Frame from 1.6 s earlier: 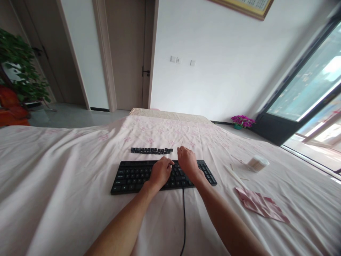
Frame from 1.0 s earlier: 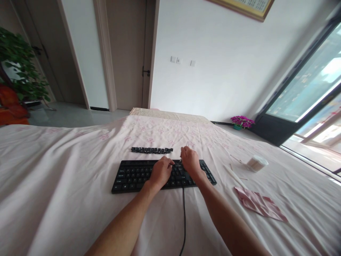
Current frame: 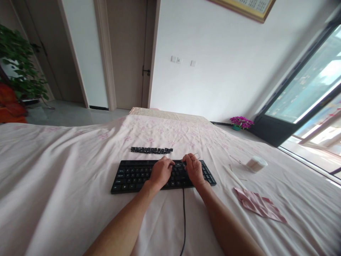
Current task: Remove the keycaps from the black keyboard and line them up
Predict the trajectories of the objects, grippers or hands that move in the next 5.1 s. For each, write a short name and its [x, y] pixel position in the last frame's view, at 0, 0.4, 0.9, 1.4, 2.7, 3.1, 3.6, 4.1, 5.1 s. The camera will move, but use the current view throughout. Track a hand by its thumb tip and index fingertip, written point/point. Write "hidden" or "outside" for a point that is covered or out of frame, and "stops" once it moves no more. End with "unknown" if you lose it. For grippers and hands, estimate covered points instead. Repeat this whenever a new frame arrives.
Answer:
wire keycap puller: [189, 159] [182, 163] [181, 164] [182, 164] [181, 159] [182, 158] [183, 158] [189, 156] [198, 153]
wide black keycap: hidden hidden hidden hidden [176, 158] [177, 159] [177, 158] [178, 149] [176, 150]
left hand: [170, 166]/[175, 165] [169, 166]/[175, 165] [180, 167]/[179, 166] [182, 164]/[179, 167] [177, 157]/[176, 155] [178, 157]/[177, 156] [176, 155]/[175, 155] [160, 148]/[162, 149] [161, 148]/[162, 149]
right hand: [188, 157]/[183, 163] [184, 162]/[181, 165] [182, 158]/[182, 163] [184, 160]/[182, 164] [181, 159]/[178, 157] [182, 156]/[179, 157] [180, 159]/[178, 157] [182, 149]/[181, 149] [181, 147]/[182, 150]

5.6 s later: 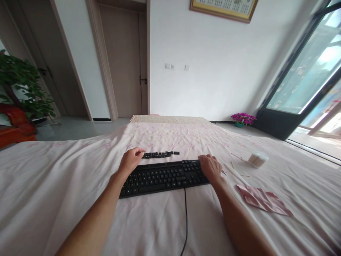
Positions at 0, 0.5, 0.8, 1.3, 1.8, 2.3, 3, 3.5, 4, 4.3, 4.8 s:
black keyboard: [166, 176] [165, 180] [167, 184] [170, 186] [177, 183] stops
wire keycap puller: [222, 171] [226, 180] [230, 181] [223, 165] [155, 164] [131, 168] [127, 170] [127, 171] [127, 171] [129, 173] [129, 170]
left hand: [143, 153]/[145, 153] [128, 171]/[131, 167] [125, 172]/[129, 169] [122, 171]/[127, 169] [129, 163]/[135, 162] [125, 168]/[130, 167] [128, 179]/[130, 177] [129, 177]/[130, 178] [128, 174]/[127, 168] [128, 174]/[126, 168] [128, 173]/[126, 163]
right hand: [199, 157]/[199, 161] [204, 161]/[206, 166] [206, 163]/[210, 168] [203, 157]/[206, 163] [156, 159]/[155, 156] [129, 165]/[132, 167] [124, 172]/[124, 174] [126, 173]/[126, 175] [127, 170]/[121, 170] [128, 169]/[121, 166] [128, 169]/[130, 171]

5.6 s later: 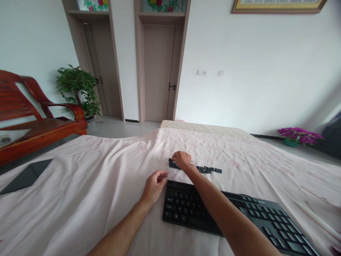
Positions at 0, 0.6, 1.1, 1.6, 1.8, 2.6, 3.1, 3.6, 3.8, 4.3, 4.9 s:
wire keycap puller: [190, 161] [186, 168] [181, 176] [178, 184] [178, 185] hidden hidden hidden [181, 183] [177, 184] [198, 163]
small black keycap: hidden hidden hidden hidden hidden hidden hidden hidden [174, 182] [169, 184] [176, 159]
left hand: [166, 179]/[168, 173] [167, 179]/[169, 175] [167, 181]/[170, 179] [171, 190]/[176, 188] [170, 190]/[176, 188] [174, 192]/[177, 192] [178, 196]/[176, 196] [178, 193]/[178, 191] [175, 191]/[175, 179] [176, 188]/[172, 174] [167, 181]/[170, 175]
right hand: [174, 158]/[174, 159] [175, 153]/[176, 157] [181, 165]/[178, 171] [177, 178]/[179, 188] [177, 179]/[176, 185] [173, 187]/[170, 189] [174, 187]/[172, 190] [181, 184]/[177, 190] [184, 180]/[177, 178] [175, 184]/[175, 186] [179, 158]/[180, 159]

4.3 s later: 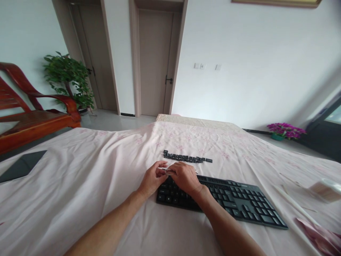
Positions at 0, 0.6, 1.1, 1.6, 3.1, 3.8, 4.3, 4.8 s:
wire keycap puller: [170, 171] [191, 153] [189, 152] [177, 146] hidden [178, 175] [179, 166] [176, 170]
small black keycap: [163, 171] [171, 150] stops
small black keycap: hidden hidden hidden hidden hidden hidden [178, 166] [169, 172]
left hand: [169, 175]/[166, 163] [161, 169]/[164, 164] [161, 169]/[165, 165] [161, 170]/[165, 166] [176, 181]/[172, 184] [173, 179]/[174, 174] [171, 175]/[169, 166] [170, 175]/[168, 163]
right hand: [169, 171]/[168, 173] [174, 149]/[174, 150] [171, 150]/[172, 151] [173, 145]/[172, 150] [174, 175]/[173, 182] [181, 171]/[173, 172] [181, 165]/[175, 162] [172, 172]/[173, 172]

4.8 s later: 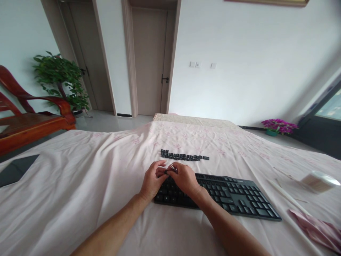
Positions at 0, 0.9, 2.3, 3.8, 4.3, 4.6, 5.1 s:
wire keycap puller: [173, 169] [188, 150] [181, 172] hidden [180, 178] [176, 171] [179, 167]
small black keycap: [166, 171] [170, 151] stops
small black keycap: hidden hidden hidden hidden [176, 176] [173, 173] [175, 169]
left hand: [167, 174]/[165, 162] [162, 170]/[165, 164] [171, 179]/[176, 177] [179, 180]/[175, 185] [175, 178]/[176, 171] [173, 177]/[173, 163] [172, 176]/[172, 160]
right hand: [169, 171]/[170, 171] [173, 149]/[172, 149] [181, 166]/[176, 173] [180, 174]/[178, 183] [181, 174]/[175, 175] [178, 172]/[173, 170] [178, 168]/[177, 169]

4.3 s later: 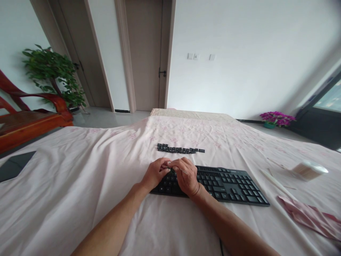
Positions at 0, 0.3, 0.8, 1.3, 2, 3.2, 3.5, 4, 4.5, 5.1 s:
wire keycap puller: [174, 169] [170, 163] [174, 159] hidden hidden [178, 163] [177, 164] [178, 166] hidden hidden
small black keycap: [170, 168] [167, 165] [169, 161] [171, 143] stops
left hand: [169, 169]/[171, 163] [168, 168]/[168, 155] [167, 168]/[167, 153] [166, 168]/[170, 157] [166, 169]/[171, 159] [168, 171]/[174, 167] [167, 171]/[173, 170] [172, 177]/[174, 173] [176, 173]/[172, 177] [178, 171]/[175, 177]
right hand: [174, 166]/[169, 166] [172, 164]/[168, 163] [173, 161]/[172, 161] [173, 142]/[173, 142] [172, 143]/[171, 144] [179, 156]/[175, 164] [177, 159]/[174, 168] [177, 161]/[174, 171] [176, 167]/[175, 176] [181, 167]/[177, 175]

